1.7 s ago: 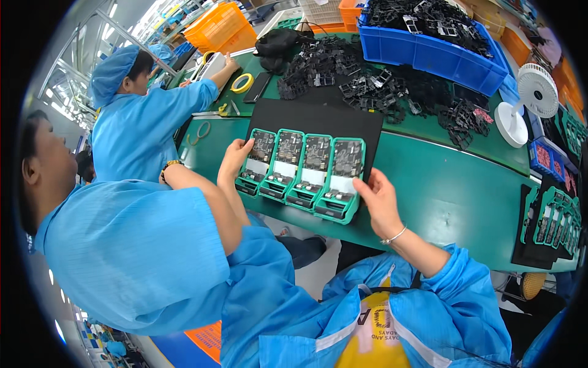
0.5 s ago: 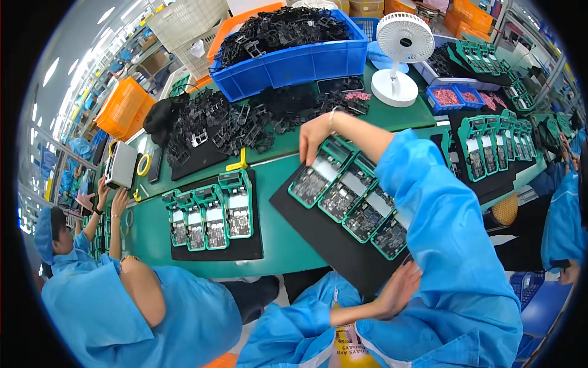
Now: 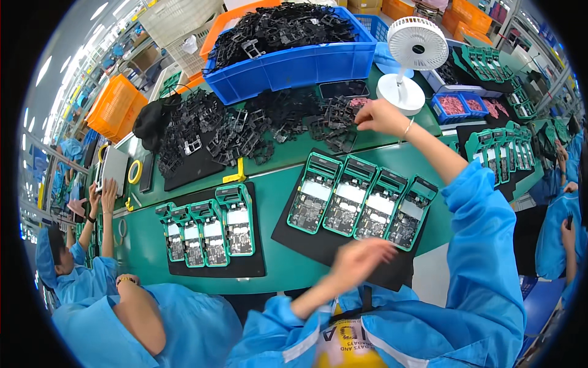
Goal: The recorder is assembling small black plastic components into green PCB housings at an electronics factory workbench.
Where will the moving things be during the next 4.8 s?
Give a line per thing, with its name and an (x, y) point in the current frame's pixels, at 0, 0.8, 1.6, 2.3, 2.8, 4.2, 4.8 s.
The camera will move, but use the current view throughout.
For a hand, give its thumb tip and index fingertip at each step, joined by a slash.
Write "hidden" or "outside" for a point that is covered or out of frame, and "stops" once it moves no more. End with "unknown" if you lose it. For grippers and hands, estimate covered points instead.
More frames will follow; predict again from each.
black tray with four green housings: (358, 210) (377, 225) (378, 218) stops
small black plastic bracket: hidden (351, 131) (340, 242) stops
small black plastic bracket: hidden hidden hidden (342, 139) (354, 155) (371, 232) (371, 232)
small black plastic bracket: hidden hidden hidden hidden (321, 128) (368, 194) (400, 220)
left hand: (378, 249)/(386, 241) (344, 268)/(310, 240) (343, 265)/(310, 237) (319, 129)/(317, 115) (322, 130)/(316, 123) (360, 193)/(361, 183) (332, 131)/(328, 119)
right hand: (358, 131)/(356, 125) (362, 130)/(362, 124) (348, 254)/(347, 250) (352, 145)/(346, 137) (364, 155)/(365, 151) (382, 205)/(385, 189) (407, 217)/(407, 212)

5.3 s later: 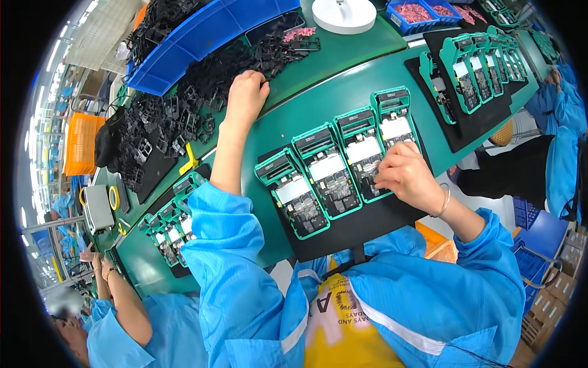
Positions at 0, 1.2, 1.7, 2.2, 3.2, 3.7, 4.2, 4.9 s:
black tray with four green housings: (342, 175) (342, 175) (342, 175) (342, 175) (361, 155) (401, 123) (448, 88) (453, 95)
small black plastic bracket: hidden (397, 130) (402, 156) (400, 157) hidden hidden hidden hidden
left hand: (267, 85)/(262, 81) (383, 173)/(399, 160) (279, 205)/(257, 186) (286, 208)/(264, 188) (300, 204)/(283, 183) (347, 176)/(324, 149) (422, 123)/(400, 92) (298, 222)/(293, 204)
right hand: (384, 187)/(382, 183) (408, 134)/(403, 120) (408, 162)/(400, 152) (403, 169)/(397, 153) (408, 155)/(407, 136) (431, 124)/(432, 109) unknown

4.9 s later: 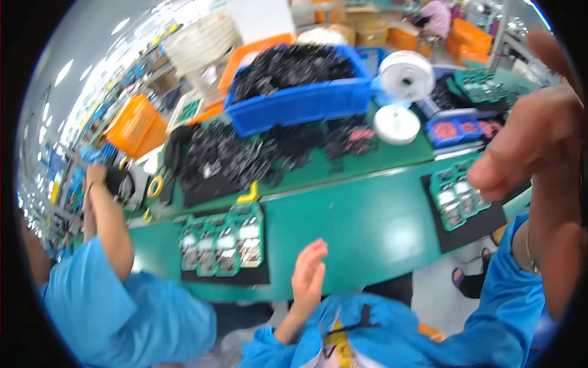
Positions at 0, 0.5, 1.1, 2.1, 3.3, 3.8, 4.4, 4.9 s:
black tray with four green housings: (223, 245) (228, 246) (309, 245) (338, 230) stops
small black plastic bracket: hidden hidden hidden (358, 148) hidden (301, 250) stops
small black plastic bracket: hidden hidden hidden (317, 163) (279, 254) (329, 250) (331, 255) (334, 253)
left hand: (322, 266)/(323, 251) (179, 247)/(175, 252) (248, 256)/(247, 256) (318, 172)/(310, 165) (270, 264)/(278, 252) (301, 262)/(301, 252) (330, 277)/(329, 254) (332, 275)/(331, 258)
right hand: (518, 232)/(507, 95) (273, 247)/(277, 230) (365, 238)/(368, 220) (364, 151)/(365, 145) (299, 262)/(297, 253) (335, 253)/(331, 245) (338, 264)/(339, 260) (343, 157)/(339, 148)

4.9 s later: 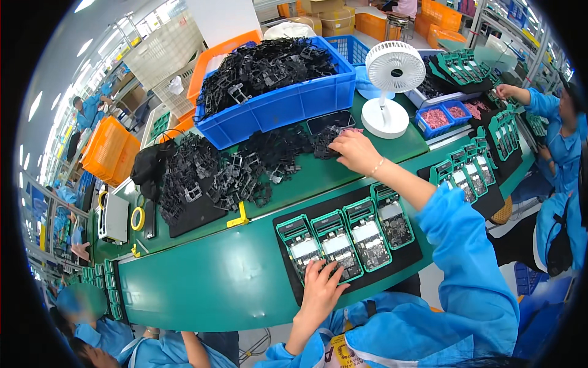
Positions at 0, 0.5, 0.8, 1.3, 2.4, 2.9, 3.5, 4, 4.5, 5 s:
small black plastic bracket: (331, 147) (335, 163) (348, 254) (371, 254) stops
small black plastic bracket: hidden hidden hidden hidden hidden (345, 139) (396, 178) (391, 268) (392, 236) (395, 234)
left hand: (346, 286)/(342, 269) (339, 280)/(338, 270) (348, 262)/(351, 257) (359, 280)/(353, 256) (369, 278)/(371, 262) (369, 284)/(372, 271) (361, 279)/(368, 267) (389, 283)/(390, 262) (378, 268)/(385, 251) (273, 270)/(265, 256)
right hand: (338, 157)/(333, 149) (344, 158)/(344, 149) (359, 251)/(361, 241) (381, 257)/(383, 254) (395, 193)/(395, 190) (353, 145)/(352, 138) (394, 185)/(387, 168) (395, 267)/(391, 255) (406, 240)/(401, 232) (408, 235)/(406, 231)

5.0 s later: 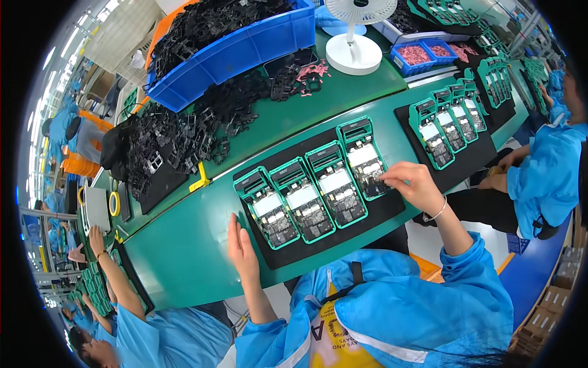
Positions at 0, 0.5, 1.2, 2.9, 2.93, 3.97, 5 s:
black tray with four green housings: (314, 191) (316, 185) (339, 173) stops
left hand: (242, 231)/(232, 216) (250, 226)/(238, 209) (332, 321)/(345, 302) (220, 264)/(211, 240) (225, 264)/(217, 242) (349, 285)/(347, 275) (270, 233)/(254, 214)
right hand: (388, 183)/(385, 179) (369, 190)/(371, 184) (394, 292)/(386, 280) (406, 307)/(408, 288) (405, 304)/(406, 286) (372, 278)/(366, 272) (474, 366)/outside

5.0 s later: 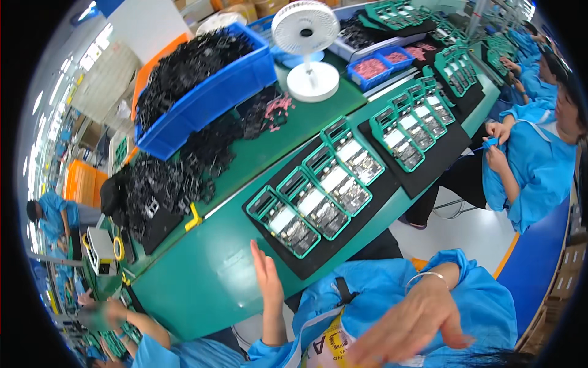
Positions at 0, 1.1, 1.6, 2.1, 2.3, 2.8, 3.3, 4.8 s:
left hand: (267, 258)/(250, 242) (261, 231)/(249, 217) unknown
right hand: (474, 337)/(389, 366) (422, 358)/outside (360, 323)/(347, 328) (343, 262)/(322, 259) (313, 158)/(303, 149) (301, 113)/(300, 112) (299, 114)/(299, 110) (245, 186)/(240, 181)

